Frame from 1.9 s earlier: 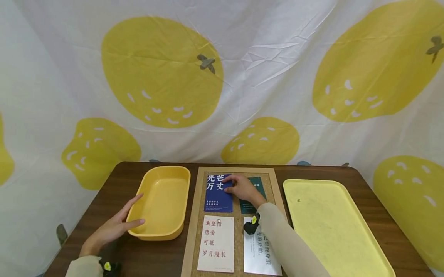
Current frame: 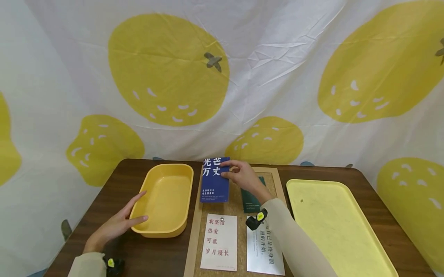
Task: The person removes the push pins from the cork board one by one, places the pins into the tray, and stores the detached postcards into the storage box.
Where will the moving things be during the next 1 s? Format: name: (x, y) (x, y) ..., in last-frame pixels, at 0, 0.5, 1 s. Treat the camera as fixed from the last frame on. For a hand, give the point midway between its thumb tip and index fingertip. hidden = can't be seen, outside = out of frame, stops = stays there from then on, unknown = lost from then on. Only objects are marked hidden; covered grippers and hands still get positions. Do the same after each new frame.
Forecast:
blue postcard with white Chinese characters: (215, 180) (209, 178) (204, 177)
right hand: (223, 168) (218, 166) (213, 165)

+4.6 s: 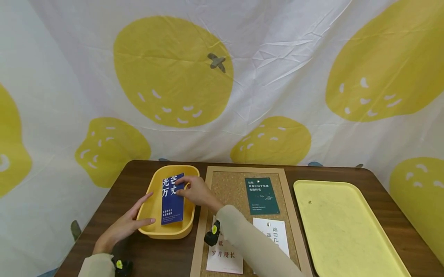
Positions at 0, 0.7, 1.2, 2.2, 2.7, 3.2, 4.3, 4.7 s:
right hand: (181, 185) (180, 187) (180, 187) (181, 187) (181, 185) (183, 185) (187, 178) (199, 177)

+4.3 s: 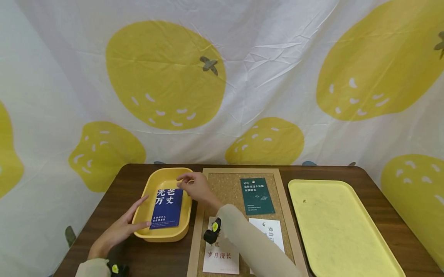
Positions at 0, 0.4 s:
right hand: (183, 180) (194, 179)

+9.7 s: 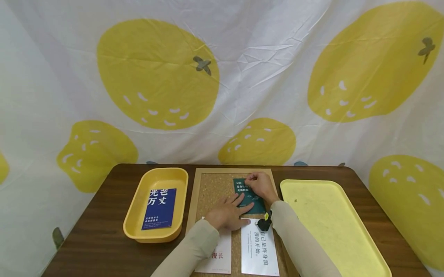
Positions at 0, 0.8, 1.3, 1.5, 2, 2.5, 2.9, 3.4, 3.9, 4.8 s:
small metal push pin: (246, 182) (246, 182) (246, 182) (246, 182) (246, 181) (247, 181) (248, 180) (248, 179) (252, 177) (259, 179)
right hand: (247, 179) (247, 179) (248, 179) (248, 179) (248, 178) (249, 177) (249, 176) (249, 175) (253, 175) (261, 178)

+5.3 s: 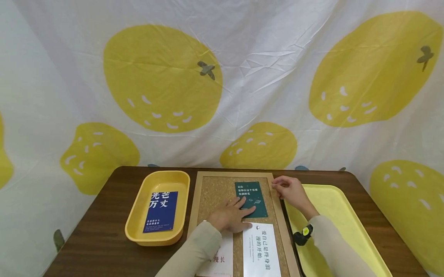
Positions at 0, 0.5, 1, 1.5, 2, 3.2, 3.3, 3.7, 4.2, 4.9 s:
small metal push pin: (272, 183) (283, 186) (295, 190) (303, 194) (305, 196) (303, 201) stops
right hand: (272, 182) (283, 184) (294, 187) (301, 190) (304, 194) (302, 197) (302, 197) (301, 197) (301, 196) (298, 188)

